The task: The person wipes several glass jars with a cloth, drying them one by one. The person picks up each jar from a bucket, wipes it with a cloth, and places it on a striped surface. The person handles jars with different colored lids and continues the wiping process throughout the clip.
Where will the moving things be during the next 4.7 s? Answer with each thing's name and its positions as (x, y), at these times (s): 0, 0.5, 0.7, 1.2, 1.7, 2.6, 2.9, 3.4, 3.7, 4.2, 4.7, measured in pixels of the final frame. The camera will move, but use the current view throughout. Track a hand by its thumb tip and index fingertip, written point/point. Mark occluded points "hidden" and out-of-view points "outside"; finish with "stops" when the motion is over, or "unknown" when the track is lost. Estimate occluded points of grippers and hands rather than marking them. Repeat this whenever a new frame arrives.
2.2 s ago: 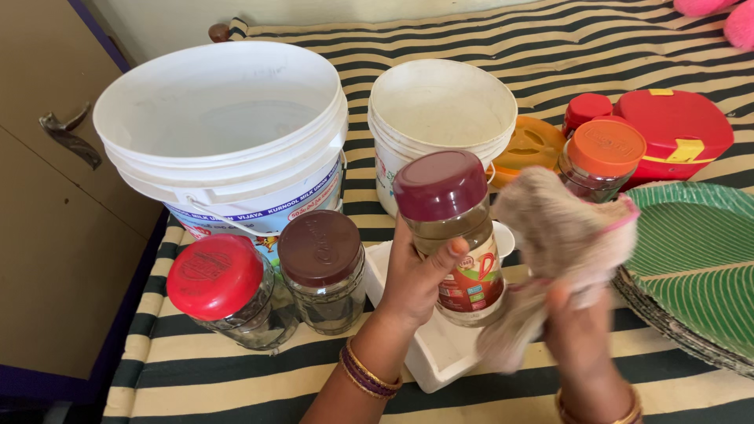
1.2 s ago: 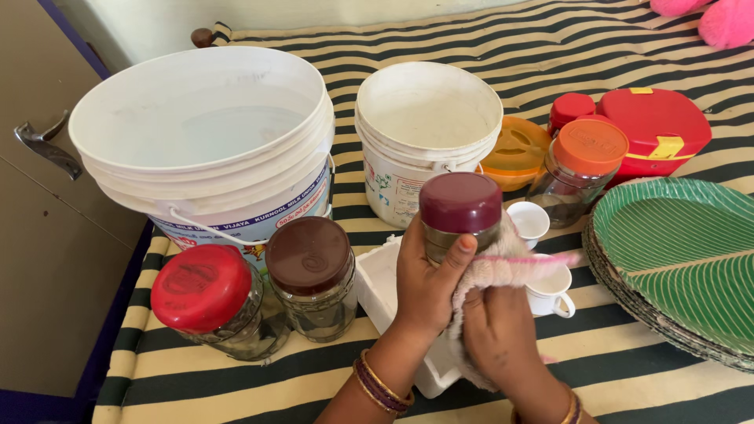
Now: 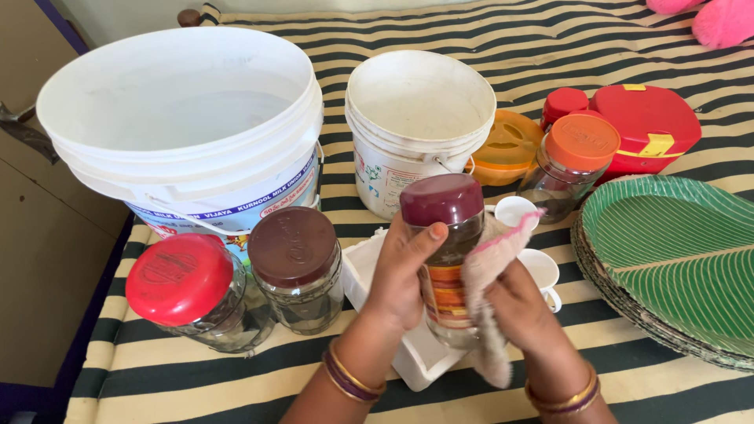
labelled jar with maroon lid: (448, 259) (427, 236) (438, 252) (421, 236) (416, 243) (425, 246) (405, 235) (449, 258) (453, 262) (447, 263) (446, 265)
beige cloth with pink edge: (489, 280) (475, 270) (478, 277) (487, 267) (492, 297) (488, 315) (494, 271) (562, 321) (548, 313) (528, 317) (500, 361)
left hand: (438, 229)/(448, 196) (463, 229)/(417, 192) (448, 223)/(415, 189) (456, 233)/(411, 185) (440, 221)/(400, 181) (455, 256)/(394, 183) (436, 227)/(367, 185) (428, 230)/(429, 203) (442, 239)/(438, 206) (417, 232)/(425, 205) (433, 253)/(417, 202)
right hand: (480, 274)/(464, 247) (439, 312)/(446, 247) (441, 318)/(448, 242) (431, 312)/(438, 275) (444, 357)/(443, 296) (456, 338)/(443, 268) (424, 295)/(451, 232) (503, 337)/(526, 254) (579, 289)/(541, 261) (538, 337)/(504, 259) (437, 310)/(486, 263)

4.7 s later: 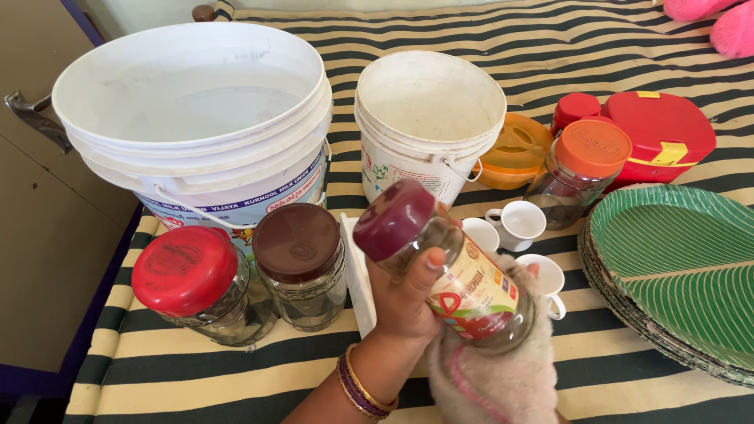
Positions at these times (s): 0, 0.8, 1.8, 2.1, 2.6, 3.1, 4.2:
labelled jar with maroon lid: (450, 269) (483, 262) (487, 281) (477, 268) (476, 270) (452, 262) (487, 253)
beige cloth with pink edge: (501, 367) (551, 299) (569, 312) (541, 309) (609, 242) (499, 259) (484, 336)
left hand: (437, 256)/(422, 203) (528, 303)/(422, 198) (535, 305)/(574, 312) (509, 276)/(508, 235) (513, 305)/(495, 211) (513, 299)/(428, 176) (513, 291)/(466, 201)
right hand: (439, 314)/(490, 268) (542, 344)/(527, 232) (606, 241)/(578, 234) (581, 252)/(556, 238) (593, 237)/(580, 214) (510, 339)/(486, 311) (486, 321)/(485, 279)

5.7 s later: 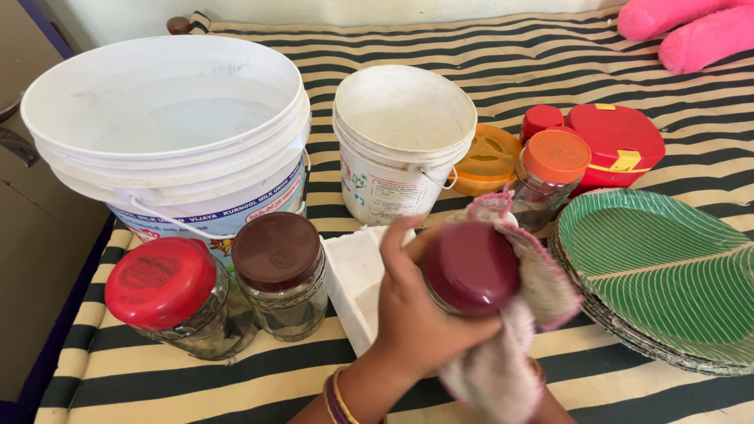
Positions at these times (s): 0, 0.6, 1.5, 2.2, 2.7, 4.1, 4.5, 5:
labelled jar with maroon lid: (468, 271) (464, 294) (638, 231) (585, 221) (579, 210) hidden (530, 239) (530, 239)
beige cloth with pink edge: (521, 312) (502, 296) (661, 261) (601, 236) (584, 241) (542, 248) (447, 272) (413, 261)
large white bucket with blue printed label: (179, 144) (179, 144) (179, 144) (179, 144) (179, 144) (179, 144) (183, 152) outside
white foam tray with compartments: (363, 285) (363, 285) (363, 285) (363, 285) (368, 290) (401, 296) stops
small white cup: hidden hidden (534, 295) (523, 298) (499, 291) (501, 309) stops
left hand: (505, 309)/(414, 212) (506, 333)/(475, 232) (529, 320)/(530, 264) (544, 329)/(511, 267) (498, 312)/(478, 272) (325, 179)/(279, 105) (232, 147)/(228, 127) outside
right hand: (517, 285)/(480, 245) (520, 274)/(506, 250) (646, 242)/(744, 210) (579, 224)/(652, 193) (557, 230)/(626, 198) (550, 232)/(579, 222) (452, 254)/(469, 243) (417, 245)/(433, 233)

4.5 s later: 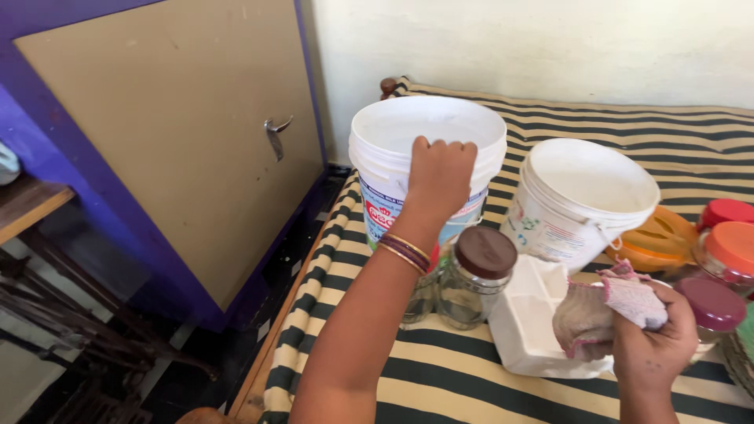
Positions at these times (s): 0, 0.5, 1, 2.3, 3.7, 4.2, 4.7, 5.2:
beige cloth with pink edge: (607, 312) (575, 294) (566, 291) (593, 311) (610, 328) (635, 324) (725, 331) outside
large white bucket with blue printed label: (424, 171) (288, 116) (271, 148) (258, 192) (268, 196) (340, 102) (442, 158) (464, 168)
left hand: (460, 175)/(465, 162) (306, 146)/(271, 123) (313, 210)/(316, 204) (238, 250)/(254, 248) (236, 251)/(253, 252) (327, 123)/(290, 118) (472, 173)/(454, 148) (498, 199)/(490, 165)
right hand: (615, 299)/(636, 293) (583, 282)/(601, 276) (570, 282)/(590, 277) (599, 286)/(606, 279) (605, 286)/(617, 286) (653, 309)/(667, 312) (753, 325)/outside outside

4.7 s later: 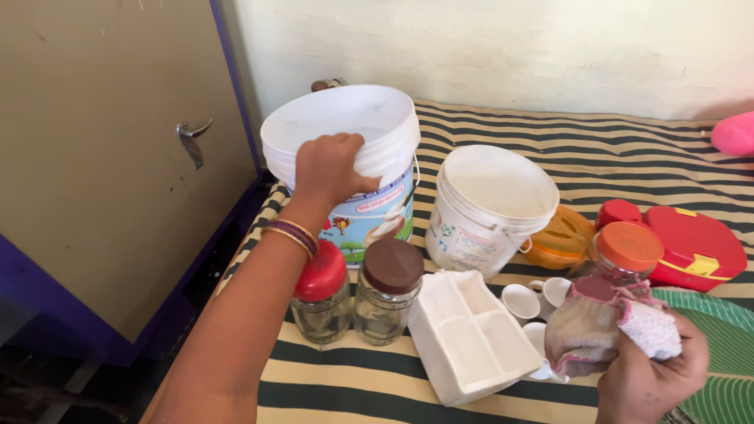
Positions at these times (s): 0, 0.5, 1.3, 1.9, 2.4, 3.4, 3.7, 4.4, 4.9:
labelled jar with maroon lid: (589, 294) (589, 294) (589, 294) (607, 323) (603, 323) (557, 328) (586, 315) (560, 313) (531, 280)
beige cloth with pink edge: (603, 327) (684, 344) outside (714, 349) (705, 320) (592, 349) (624, 326) (612, 308) (546, 323)
large white bucket with blue printed label: (348, 165) (371, 175) (358, 175) stops
left hand: (376, 181)/(355, 156) (406, 207)/(395, 172) (570, 321)/(559, 293) (630, 350)/(580, 297) (607, 342)/(586, 271) (560, 370)/(561, 315) (579, 365)/(569, 289) (564, 349)/(558, 276) (531, 292)/(520, 245)
right hand: (625, 320)/(651, 317) (705, 330)/(732, 339) outside outside (749, 364)/(707, 291) (623, 325)/(581, 309) (640, 338)/(594, 292) (604, 337)/(607, 292) (539, 383)/(510, 370)

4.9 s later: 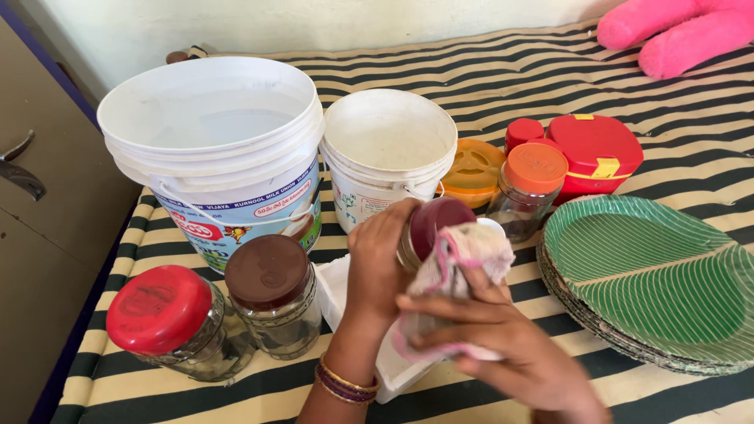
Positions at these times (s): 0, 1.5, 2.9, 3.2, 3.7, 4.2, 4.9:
labelled jar with maroon lid: (431, 236) (421, 253) (485, 284) (463, 259) (415, 235) (444, 262) (459, 275)
beige cloth with pink edge: (457, 280) (493, 252) (511, 258) (496, 281) (443, 277) (496, 322) (503, 257)
left hand: (442, 244)/(419, 195) (483, 285)/(462, 230) (504, 308)/(494, 244) (492, 294)/(458, 211) (434, 247)/(405, 192) (457, 260)/(440, 218) (432, 241)/(457, 222)
right hand: (459, 353)/(429, 345) (475, 321)/(457, 275) (545, 246)/(510, 232) (514, 272)/(495, 224) (422, 301)/(445, 240) (489, 272)/(464, 226) (469, 283)/(508, 220)

